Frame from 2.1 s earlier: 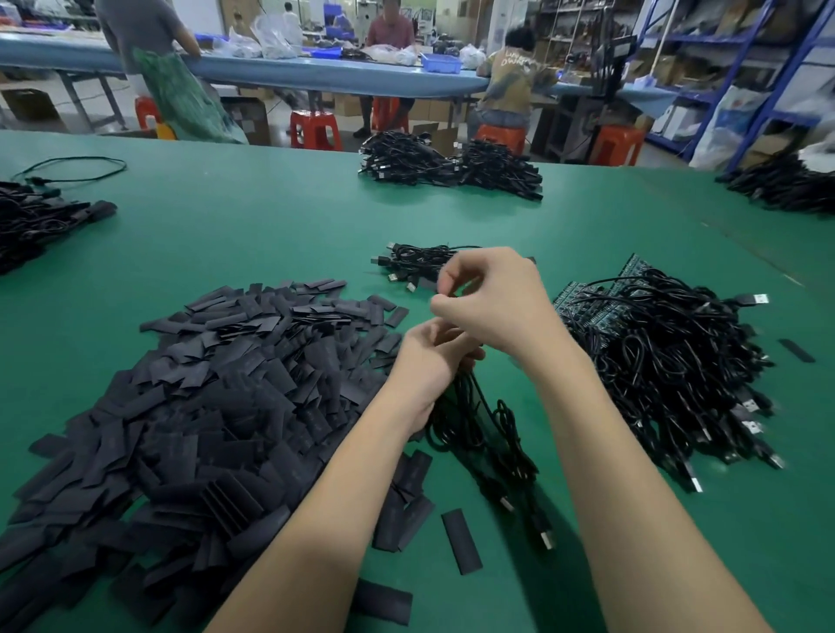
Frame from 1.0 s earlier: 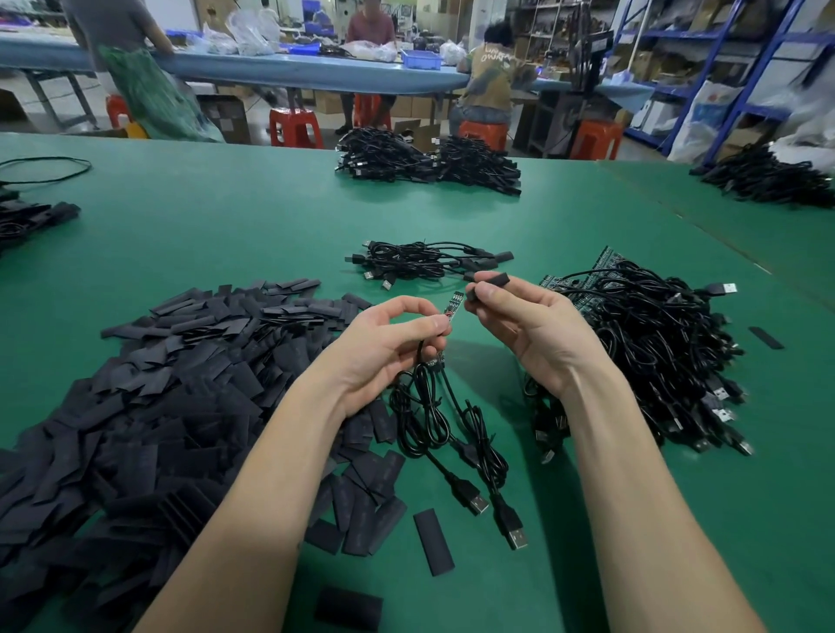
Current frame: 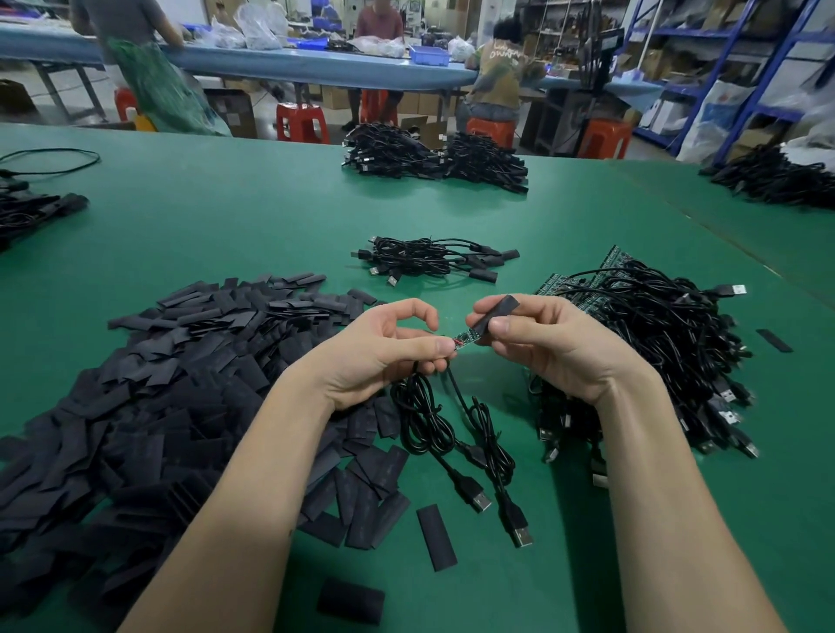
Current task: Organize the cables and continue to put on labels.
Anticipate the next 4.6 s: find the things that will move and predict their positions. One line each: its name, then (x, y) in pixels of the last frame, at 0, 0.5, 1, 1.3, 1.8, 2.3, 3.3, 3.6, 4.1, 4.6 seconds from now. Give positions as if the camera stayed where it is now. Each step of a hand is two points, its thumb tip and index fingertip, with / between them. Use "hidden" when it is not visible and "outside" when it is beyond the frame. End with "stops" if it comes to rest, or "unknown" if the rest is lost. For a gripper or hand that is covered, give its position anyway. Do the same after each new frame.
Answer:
black coiled USB cable: (431, 415) (429, 414) (430, 410) (433, 397) (429, 383) (432, 383) (429, 384) (438, 376) stops
flat black sleeve label: (493, 317) (492, 309) (481, 306) (499, 294) (493, 286) (480, 284) (473, 293) (467, 289) (463, 284) (467, 278)
left hand: (448, 349)/(438, 327) (447, 343)/(432, 322) (446, 337)/(431, 319) (460, 319)/(445, 312) (458, 316)/(453, 307) (460, 313)/(454, 305) (461, 316)/(456, 312) (457, 306)/(456, 304) (458, 301)/(456, 300) (461, 298)/(450, 295)
right hand: (492, 327)/(475, 305) (491, 325)/(474, 300) (478, 318)/(466, 300) (490, 304)/(486, 288) (488, 286)/(480, 280) (477, 287)/(464, 285) (470, 297)/(456, 293) (469, 282)/(468, 263) (464, 277)/(467, 260) (467, 272)/(474, 260)

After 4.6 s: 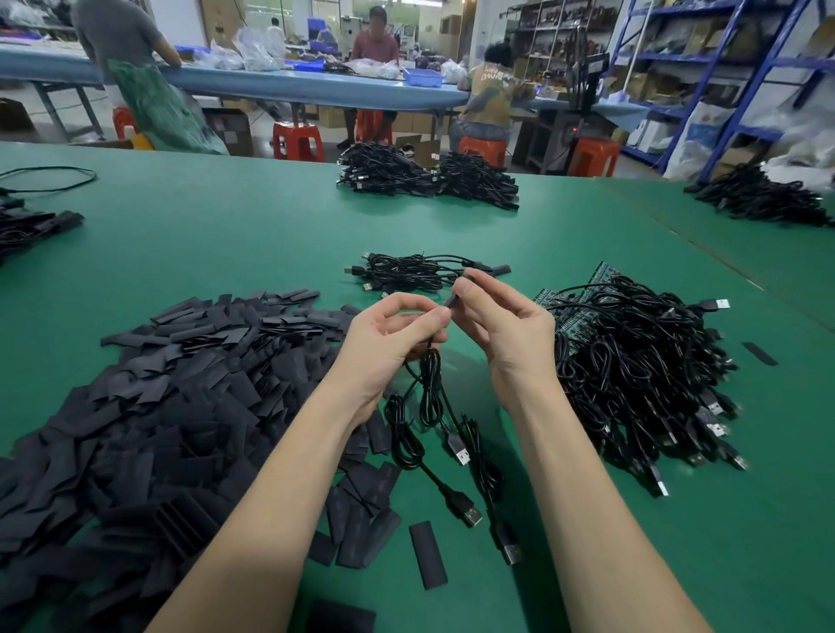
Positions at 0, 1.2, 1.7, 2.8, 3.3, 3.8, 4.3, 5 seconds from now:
black coiled USB cable: (431, 388) (419, 274) (403, 278) (403, 278) (403, 278) (403, 278) (403, 278) hidden
black coiled USB cable: (481, 462) (481, 462) (481, 462) (477, 442) (472, 445) (475, 448) (475, 432) (474, 447)
left hand: (451, 316)/(440, 312) (435, 301)/(432, 273) (428, 295)/(424, 298) (424, 316)/(430, 311) (429, 319)/(438, 316) (432, 322)/(440, 318) (432, 338)/(430, 323) (457, 355)/(451, 348)
right hand: (456, 290)/(463, 278) (512, 286)/(501, 280) (465, 308)/(455, 314) (430, 310)/(424, 310) (435, 318)/(435, 318) (438, 321)/(439, 323) (450, 304)/(453, 303) (412, 302)/(402, 302)

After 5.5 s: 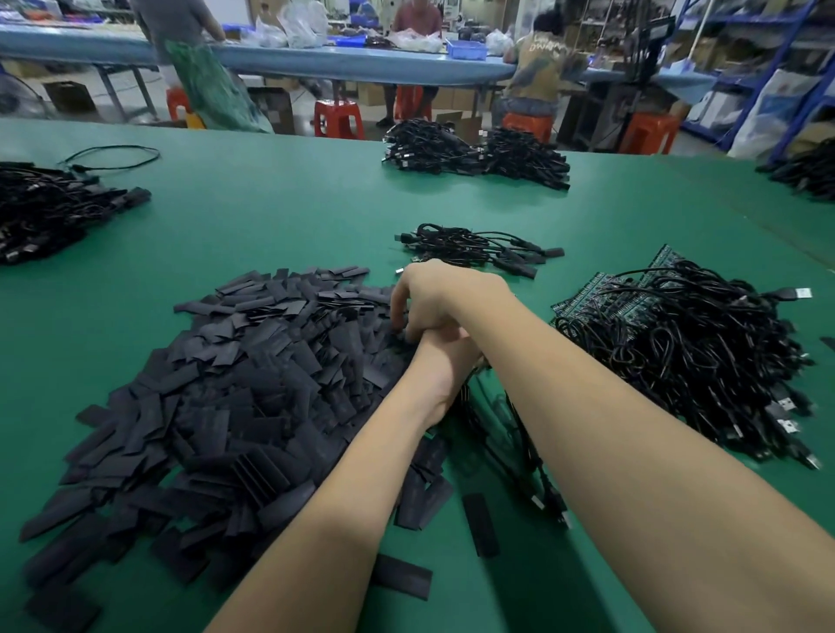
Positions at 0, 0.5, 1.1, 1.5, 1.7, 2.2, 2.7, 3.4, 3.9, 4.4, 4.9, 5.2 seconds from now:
black coiled USB cable: (522, 437) (521, 423) (489, 405) (489, 404) (489, 405) (487, 407) (486, 408) (493, 402) (492, 402) (491, 394) stops
flat black sleeve label: hidden (511, 290) (559, 271) (555, 269) (554, 273) (548, 276) (545, 292) stops
left hand: (469, 340)/(483, 330) (499, 319)/(496, 314) (494, 305)/(495, 300) (502, 308)/(507, 305) (499, 306)/(505, 304) (498, 312)/(505, 306) (495, 316)/(482, 305) (510, 321)/(510, 309) (513, 325)/(512, 314) (513, 318)/(512, 306) stops
right hand: (408, 333)/(391, 327) (489, 273)/(514, 272) (554, 270)/(550, 257) (551, 270)/(548, 257) (546, 275)/(545, 260) (536, 279)/(539, 266) (541, 294)/(537, 279) (537, 283)/(529, 287) (534, 285)/(525, 289) (546, 286)/(533, 279) (537, 283)/(526, 288) (535, 284)/(525, 286)

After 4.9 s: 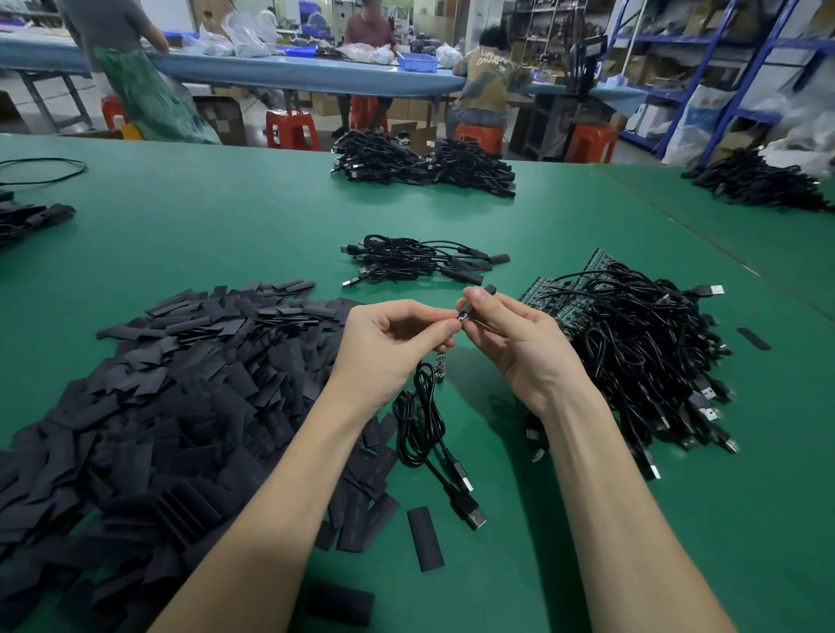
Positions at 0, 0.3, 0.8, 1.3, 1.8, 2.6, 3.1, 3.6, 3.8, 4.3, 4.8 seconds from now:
black coiled USB cable: (428, 405) (427, 403) (427, 402) (426, 400) (427, 401) (430, 401) (434, 398) (433, 398) (433, 401) (470, 374) (418, 250)
flat black sleeve label: (479, 300) (478, 298) (482, 296) (476, 299) (470, 300) (468, 302) (455, 294) (456, 292) (455, 295) (520, 266) hidden
left hand: (455, 328)/(454, 319) (453, 329)/(453, 318) (454, 329)/(453, 319) (453, 328)/(451, 318) (455, 327)/(446, 321) (450, 323)/(448, 316) (443, 317)/(438, 311) (444, 316)/(440, 312) (445, 318)/(441, 313) (478, 356)/(465, 349) (413, 258)/(419, 255)
right hand: (473, 293)/(463, 298) (470, 294)/(462, 296) (477, 294)/(470, 290) (468, 300)/(460, 296) (462, 304)/(452, 299) (458, 303)/(449, 306) (460, 290)/(465, 265) (457, 286)/(465, 265) (457, 290)/(465, 269) (522, 257)/(532, 245) (589, 249)/(558, 255)

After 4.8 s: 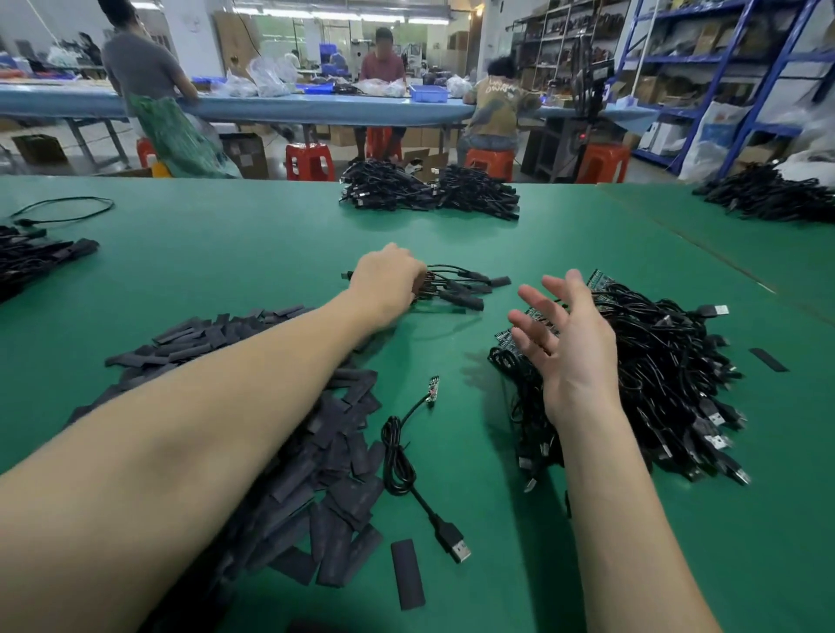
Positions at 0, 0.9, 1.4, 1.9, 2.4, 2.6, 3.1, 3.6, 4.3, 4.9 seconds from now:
black coiled USB cable: (411, 277) (392, 272) (392, 272) hidden hidden hidden hidden hidden hidden hidden
black coiled USB cable: (397, 462) (397, 462) (406, 466) (417, 468) (421, 469) (423, 465) (420, 462) (436, 458) (411, 461) (406, 454)
flat black sleeve label: hidden hidden hidden hidden hidden (353, 364) (459, 316) (469, 313) (465, 344) (451, 352)
left hand: (407, 284)/(413, 282) (404, 350)/(413, 346) (428, 358)/(428, 357) (439, 375)/(436, 367) (409, 382)/(418, 371) (411, 375)/(417, 364) (432, 369)/(434, 351) (436, 367)/(436, 358) (436, 380)/(432, 365) (429, 374)/(420, 364)
right hand: (574, 274)/(544, 280) (419, 388)/(419, 381) (432, 364)/(431, 347) (412, 332)/(408, 337) (349, 368)/(355, 348) (350, 351)/(343, 351) (449, 329)/(459, 316) (468, 320)/(463, 305) (471, 354)/(457, 335) (449, 359)/(439, 340)

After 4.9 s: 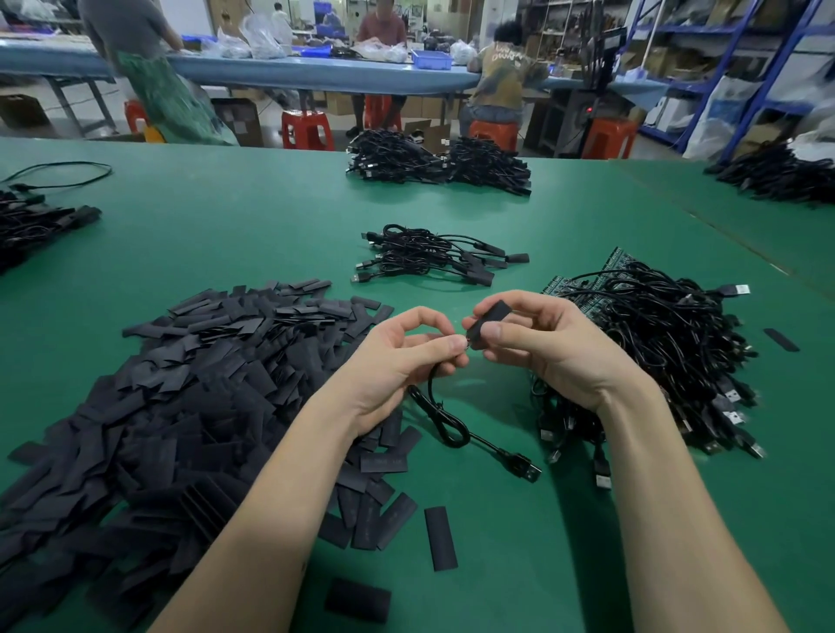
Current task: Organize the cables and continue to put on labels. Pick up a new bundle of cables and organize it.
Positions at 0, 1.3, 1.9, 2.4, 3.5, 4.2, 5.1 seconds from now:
black coiled USB cable: (446, 423) (458, 412) (459, 407) (457, 406) (467, 331) (425, 248) (430, 254)
flat black sleeve label: (488, 324) (485, 311) (467, 309) (463, 311) (514, 260) hidden hidden
left hand: (463, 346)/(453, 337) (470, 342)/(466, 333) (464, 341)/(454, 327) (459, 339)/(451, 333) (483, 344)/(469, 334) (408, 259)/(418, 251) (500, 327)/(487, 324)
right hand: (486, 331)/(476, 312) (481, 316)/(469, 314) (463, 313)/(462, 289) (459, 310)/(461, 288) (522, 250)/(532, 235) (519, 289)/(521, 280) (542, 311)/(534, 314)

